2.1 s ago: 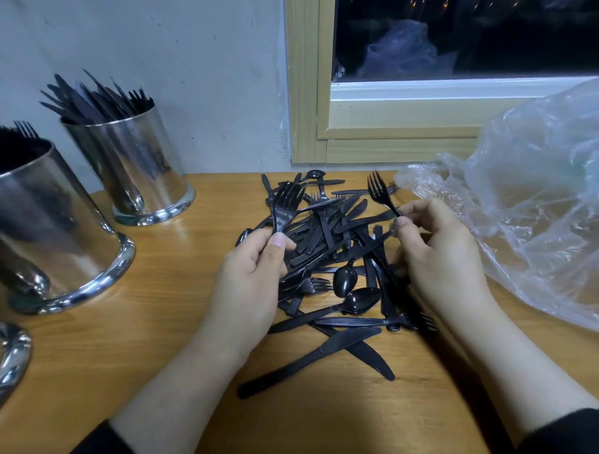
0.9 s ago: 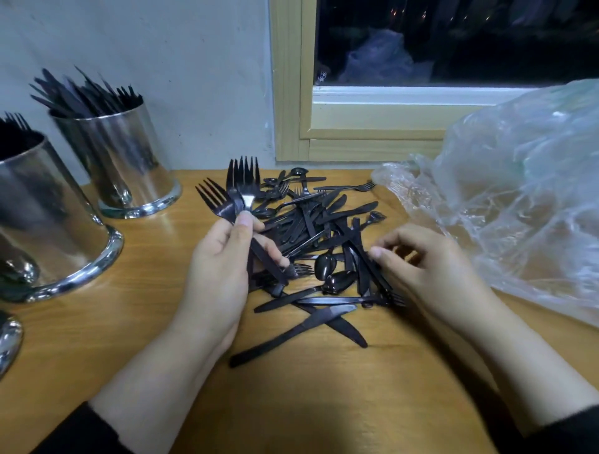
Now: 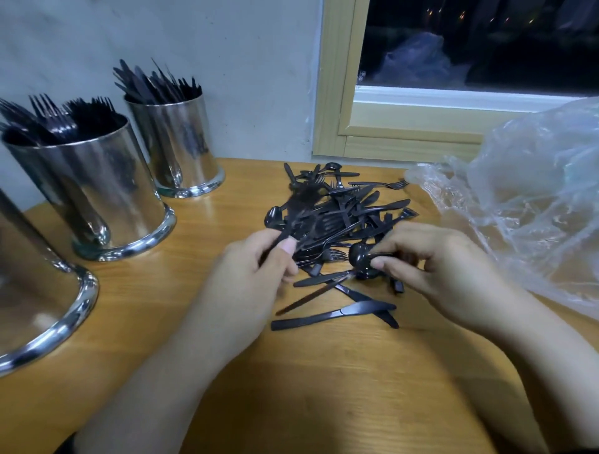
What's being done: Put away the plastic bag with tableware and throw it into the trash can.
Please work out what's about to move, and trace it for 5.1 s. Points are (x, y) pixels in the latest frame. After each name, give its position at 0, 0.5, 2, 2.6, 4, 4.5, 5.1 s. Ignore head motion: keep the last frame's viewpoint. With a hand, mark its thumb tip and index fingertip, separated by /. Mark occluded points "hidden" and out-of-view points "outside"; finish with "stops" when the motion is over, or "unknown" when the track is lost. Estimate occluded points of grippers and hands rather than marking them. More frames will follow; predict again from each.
bunch of black plastic forks: (292, 223) (253, 209) (290, 222) (262, 208) (295, 241) (296, 242) (285, 224)
black plastic fork: (401, 217) (401, 217) (393, 219) (386, 179) hidden hidden hidden
left hand: (287, 238)/(296, 266) (256, 225)/(269, 236) (299, 234)/(290, 265) (277, 221)/(282, 244) (286, 221)/(322, 252) (286, 221)/(312, 260) (282, 218)/(300, 259)
right hand: (374, 263)/(372, 265) (338, 253)/(335, 236) (410, 221)/(400, 202) (411, 192)/(401, 183) (317, 197)/(325, 225) (305, 210)/(312, 237) (298, 204)/(296, 232)

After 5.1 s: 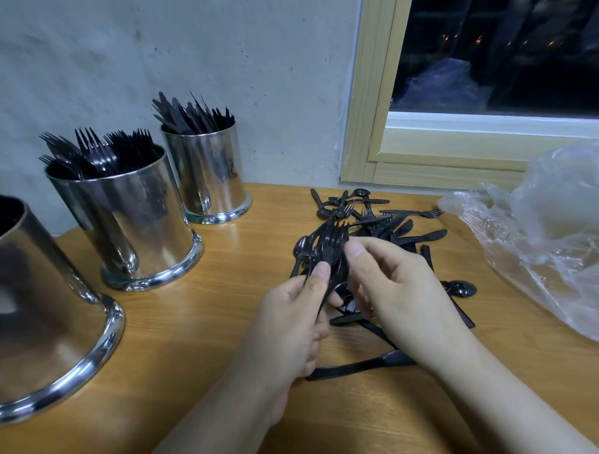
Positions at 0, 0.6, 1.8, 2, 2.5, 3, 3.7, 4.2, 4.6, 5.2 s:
bunch of black plastic forks: (329, 267) (328, 275) (337, 283) (298, 229) (150, 71) (142, 150) (128, 141) stops
bunch of black plastic knives: (367, 365) (367, 365) (367, 365) (367, 365) (367, 365) (367, 365) (367, 365) (389, 378) (366, 353) (356, 297)
black plastic knife: (379, 332) (379, 332) (379, 332) (379, 332) (379, 332) (379, 332) (379, 332) (379, 332) (385, 330) (374, 346)
black plastic spoon: hidden hidden hidden hidden hidden hidden (347, 324) (386, 331) stops
left hand: (325, 260)/(342, 304) (319, 262)/(336, 298) (327, 256)/(372, 325) (288, 252)/(291, 266) (94, 185)/(93, 164) (117, 206)/(113, 184) (291, 303)/(300, 284) (373, 368)/(363, 362) (339, 348)/(330, 349) (328, 307)/(331, 312)
right hand: (344, 245)/(339, 274) (350, 248)/(338, 246) (343, 246)/(346, 274) (294, 196)/(288, 206) (113, 9)/(126, 24) (105, 114)/(130, 133) (388, 326)/(381, 329) (450, 358)/(439, 344) (430, 360)/(431, 344) (414, 350)/(413, 342)

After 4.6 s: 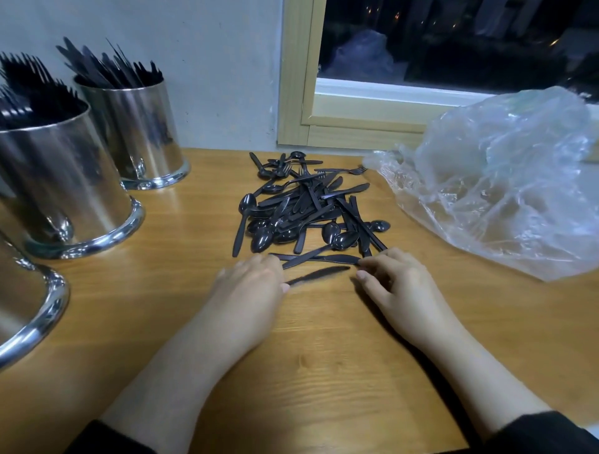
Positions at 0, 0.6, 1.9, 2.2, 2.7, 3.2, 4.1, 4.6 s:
bunch of black plastic knives: (309, 276) (298, 229) (307, 226) (305, 212) (310, 223) (254, 214) (259, 229) (288, 238)
black plastic knife: (323, 258) (315, 273) (322, 260) (335, 262) hidden hidden hidden hidden
left hand: (288, 276)/(280, 279) (276, 241)/(279, 245) (284, 238)/(285, 257) (283, 229)/(284, 255) (301, 246)/(311, 269) (276, 226)/(289, 248) (277, 221)/(291, 253) (312, 243)/(308, 277)
right hand: (357, 275)/(358, 266) (345, 271)/(345, 265) (342, 267)/(351, 267) (371, 238)/(374, 247) (375, 232)/(380, 246) (369, 247)/(380, 255) (366, 240)/(352, 221) (360, 239)/(351, 234)

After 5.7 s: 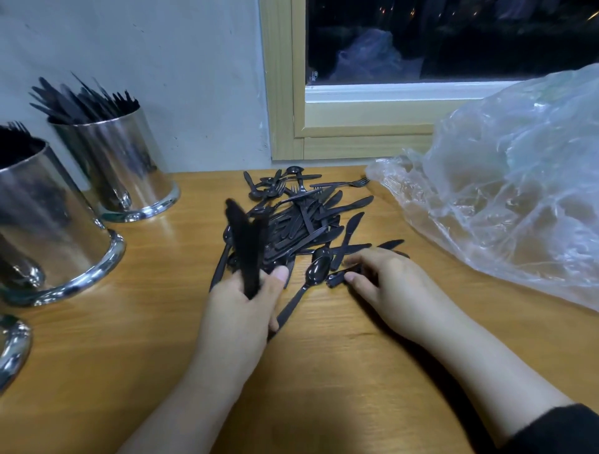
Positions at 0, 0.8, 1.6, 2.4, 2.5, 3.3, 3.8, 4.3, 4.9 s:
bunch of black plastic knives: (249, 257) (240, 253) (182, 256) (185, 256) (190, 253) (224, 253) (215, 248) (214, 250) (210, 262)
bunch of black plastic spoons: hidden hidden hidden hidden hidden (373, 244) (341, 256) (254, 235) (256, 246)
black plastic knife: (360, 265) (353, 238) hidden hidden hidden hidden hidden hidden hidden
black plastic knife: (348, 236) (348, 236) (345, 230) (360, 224) (350, 210) hidden hidden hidden hidden
black plastic spoon: (304, 290) (304, 290) (304, 290) (304, 290) (304, 290) (304, 290) (304, 290) (300, 294) (267, 283)
left hand: (278, 262)/(276, 300) (268, 260)/(288, 269) (212, 249)/(223, 274) (222, 254)/(238, 273) (227, 253)/(247, 263) (246, 263)/(256, 260) (244, 253)/(260, 293) (241, 261)/(259, 275) (229, 272)/(237, 289)
right hand: (345, 274)/(343, 265) (362, 250)/(358, 243) (336, 258)/(342, 260) (367, 245)/(362, 237) (357, 238)/(355, 235) (366, 249)/(379, 237) (333, 225)/(335, 232) (312, 246)/(326, 249) (303, 254)/(306, 258)

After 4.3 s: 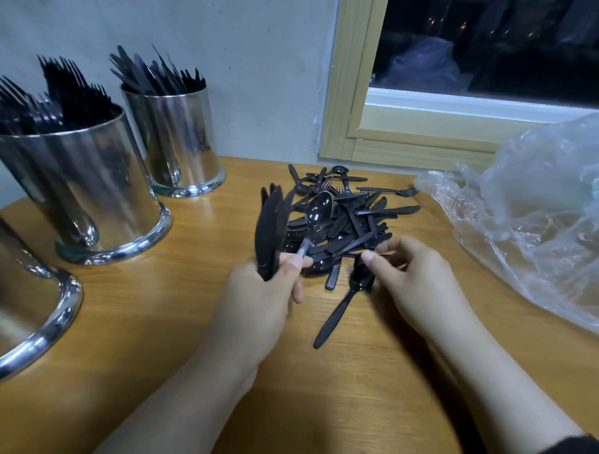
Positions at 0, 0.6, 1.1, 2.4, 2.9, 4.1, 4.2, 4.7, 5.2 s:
bunch of black plastic knives: (271, 239) (265, 250) (280, 257) (206, 235) (268, 245) (262, 244) (216, 231) (166, 215) (164, 215)
bunch of black plastic spoons: (312, 229) (312, 242) (310, 252) (256, 224) (300, 220) (304, 233) (267, 215) (214, 198) (208, 199)
black plastic spoon: (348, 298) (322, 281) (325, 279) hidden hidden hidden hidden hidden hidden
black plastic spoon: hidden hidden hidden hidden hidden hidden hidden (275, 246) (257, 231)
left hand: (295, 254)/(312, 271) (283, 263)/(289, 282) (300, 277)/(306, 313) (228, 253)/(242, 258) (282, 254)/(296, 259) (282, 265)/(301, 273) (249, 254)/(268, 252) (200, 236)/(207, 222) (195, 233)/(204, 221)
right hand: (365, 250)/(378, 255) (359, 257)/(364, 262) (366, 241)/(368, 240) (337, 235)/(342, 240) (318, 220)/(321, 240) (319, 227)/(310, 225) (322, 227)/(311, 225) (275, 207)/(287, 193) (274, 197)/(271, 201)

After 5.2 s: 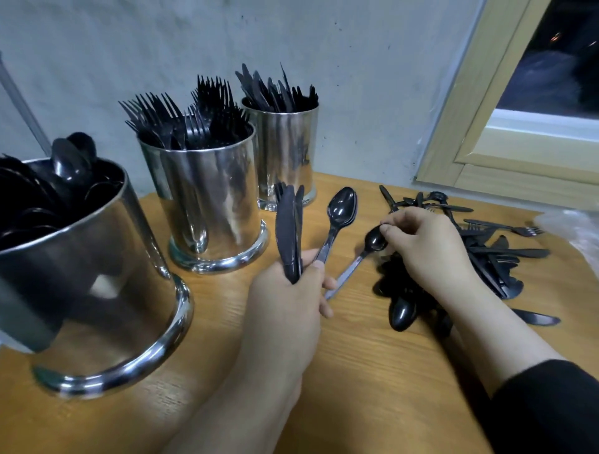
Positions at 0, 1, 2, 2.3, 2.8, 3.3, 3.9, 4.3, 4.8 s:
bunch of black plastic knives: (289, 239) (388, 292) (334, 264) (338, 267) (335, 266) (363, 274) (370, 277) (335, 264) (346, 262)
bunch of black plastic spoons: (335, 227) (432, 298) (377, 260) (380, 260) (379, 257) (405, 261) (418, 262) (377, 252) (392, 240)
left hand: (315, 260)/(331, 251) (410, 322)/(438, 320) (350, 289)/(373, 288) (353, 291)/(373, 289) (352, 288)/(371, 289) (377, 292)/(396, 296) (395, 302)/(414, 326) (360, 289)/(378, 296) (369, 280)/(391, 286)
right hand: (385, 225)/(381, 229) (477, 259)/(480, 257) (417, 326)/(391, 295) (406, 326)/(385, 297) (413, 302)/(418, 300) (428, 272)/(435, 280) (451, 259)/(441, 277) (406, 308)/(401, 288) (492, 257)/(495, 272)

